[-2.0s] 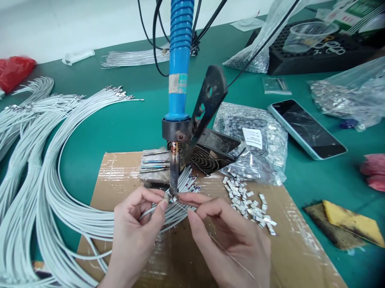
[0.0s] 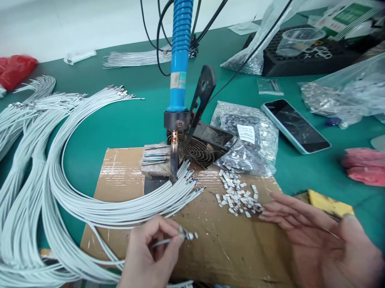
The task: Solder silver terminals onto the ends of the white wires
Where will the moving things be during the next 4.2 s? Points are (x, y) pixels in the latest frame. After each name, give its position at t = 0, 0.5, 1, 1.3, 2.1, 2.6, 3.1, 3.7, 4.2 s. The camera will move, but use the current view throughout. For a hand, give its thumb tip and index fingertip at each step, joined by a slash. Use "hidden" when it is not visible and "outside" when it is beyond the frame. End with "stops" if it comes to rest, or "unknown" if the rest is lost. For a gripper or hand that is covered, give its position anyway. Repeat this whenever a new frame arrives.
thin solder wire: (322, 229) (331, 268) outside (275, 266) (261, 284) (250, 276) (241, 267) (247, 275) (223, 272)
white wire with silver terminal: (161, 242) (199, 276) stops
white wire: (171, 214) (153, 227) (200, 283) (185, 244) (184, 255) (181, 251) (175, 256) (169, 252) (175, 247)
small silver terminal: hidden hidden (235, 209) (223, 222) (204, 249) (199, 247) (200, 258) (198, 256) (190, 237)
left hand: (179, 231)/(180, 243) (136, 234)/(141, 229) (211, 276)/outside (204, 238)/(195, 244) (202, 246)/(193, 265) (200, 241)/(185, 254) (202, 247)/(184, 256) (194, 242)/(183, 262) (199, 234)/(185, 238)
right hand: (333, 201)/(276, 200) (261, 210)/(252, 212) (239, 213)/(234, 214) (226, 222)/(220, 223) (207, 246)/(193, 253) (196, 246)/(188, 244) (194, 244)/(192, 249) (190, 248)/(193, 260) (192, 238)/(183, 241)

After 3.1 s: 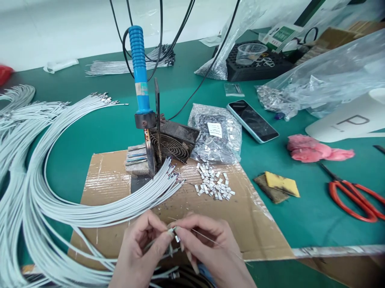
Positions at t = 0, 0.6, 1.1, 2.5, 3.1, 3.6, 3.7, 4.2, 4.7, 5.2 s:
thin solder wire: (208, 238) (213, 243) (196, 245) (219, 243) (214, 234) (207, 232) (207, 231) (206, 234) (210, 229) (207, 231)
white wire: (156, 240) (153, 240) (156, 232) (154, 240) (153, 236) (149, 231) (149, 231) (149, 230) (148, 229) (152, 232)
small silver terminal: (177, 238) (176, 237) (169, 222) (177, 231) (178, 227) (173, 225) (173, 225) (173, 224) (179, 219) (172, 226)
left hand: (176, 226)/(166, 241) (173, 226)/(166, 247) (173, 215)/(166, 225) (174, 232)/(165, 238) (167, 228)/(167, 238) (170, 223)/(161, 230) (171, 223)/(161, 231) (170, 222)/(160, 231) (170, 219)/(158, 230) (160, 220)/(161, 234)
right hand: (171, 226)/(171, 232) (169, 231)/(172, 241) (172, 224)/(163, 227) (185, 228)/(171, 232) (176, 219)/(170, 228) (171, 220)/(167, 223) (172, 222)/(167, 224) (172, 222)/(166, 223) (176, 213)/(174, 217) (172, 217)/(167, 223)

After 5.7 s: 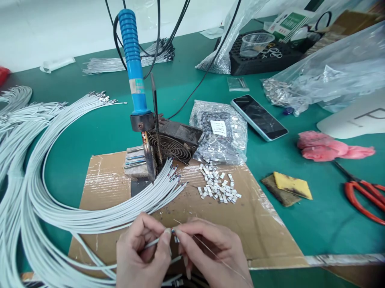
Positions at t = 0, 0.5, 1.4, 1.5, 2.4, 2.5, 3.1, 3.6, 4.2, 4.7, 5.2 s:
thin solder wire: (212, 252) (218, 239) (214, 241) (213, 242) (192, 221) (195, 218) (199, 215) stops
white wire: (153, 242) (151, 239) (152, 234) (152, 232) (136, 205) (137, 203) (136, 199) stops
small silver terminal: (176, 238) (180, 225) (174, 227) (173, 225) (158, 189) (158, 187) (157, 185) stops
left hand: (178, 230)/(164, 242) (172, 229)/(164, 237) (172, 226)/(167, 235) (172, 224)/(166, 233) (152, 194)/(150, 201) (151, 192)/(150, 199) (148, 186)/(150, 193) stops
right hand: (174, 231)/(169, 240) (176, 217)/(176, 220) (174, 222)/(167, 220) (176, 220)/(168, 219) (173, 200)/(176, 214) (174, 197)/(178, 213) (172, 193)/(176, 207) (173, 191)/(177, 206) (171, 190)/(175, 206) stops

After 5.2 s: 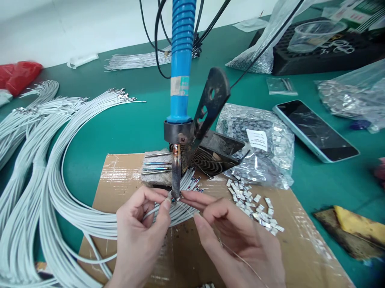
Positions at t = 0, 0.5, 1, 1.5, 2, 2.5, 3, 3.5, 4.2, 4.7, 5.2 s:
thin solder wire: (235, 254) (236, 254) (236, 253) (235, 253) (236, 253) (236, 254) (235, 253) (233, 249) (233, 249) (231, 247) (230, 245)
right hand: (195, 210)/(201, 231) (195, 210)/(200, 232) (194, 208)/(201, 231) (193, 209)/(200, 232) (193, 208)/(200, 233) (191, 209)/(199, 233) (192, 208)/(198, 231) (190, 209)/(196, 231) (191, 208)/(197, 228) stops

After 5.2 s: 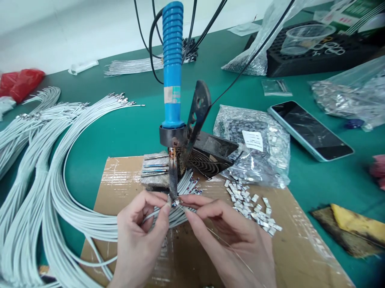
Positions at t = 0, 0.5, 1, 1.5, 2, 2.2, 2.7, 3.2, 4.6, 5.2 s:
thin solder wire: (226, 244) (222, 246) (237, 252) (323, 262) (311, 286) (304, 282) (294, 286) outside outside outside
white wire: (150, 215) (151, 215) (154, 226) outside outside stops
small silver terminal: (176, 203) (175, 204) (178, 210) outside (212, 280) stops
white wire: hidden hidden hidden (175, 224) (147, 241) (144, 252) (187, 279) (182, 257) hidden outside
small silver terminal: hidden hidden hidden hidden hidden (232, 215) (232, 222) (212, 245) outside outside
left hand: (169, 204)/(169, 212) (169, 204)/(168, 213) (169, 210)/(168, 219) (188, 282)/(193, 287) (131, 246)/(135, 243) (129, 264)/(132, 253) (199, 278)/(202, 284) (195, 249)/(196, 256) unknown
right hand: (186, 209)/(192, 228) (184, 211)/(188, 231) (202, 210)/(205, 220) (338, 245)/(277, 230) (248, 225)/(240, 221) (237, 217)/(230, 213) (236, 224)/(233, 223) (214, 244)/(211, 245) (212, 285)/(203, 283) outside

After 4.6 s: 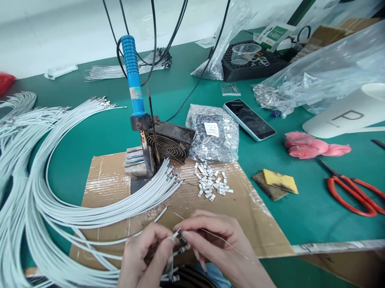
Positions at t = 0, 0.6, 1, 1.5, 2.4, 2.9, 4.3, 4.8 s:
thin solder wire: (218, 238) (221, 245) (220, 235) (203, 238) (216, 246) (215, 235) (207, 247) (201, 242)
white wire: hidden (167, 247) (160, 244) (158, 246) (156, 261) (153, 246) (146, 244) (148, 245)
small silver terminal: (182, 234) (181, 237) (188, 235) (172, 240) (179, 266) (175, 235) (170, 236) (170, 238)
right hand: (178, 229)/(174, 233) (178, 237)/(173, 246) (184, 222)/(179, 224) (168, 236)/(161, 239) (172, 265)/(172, 269) (171, 233)/(165, 234) (171, 234)/(159, 231) (177, 240)/(159, 236)

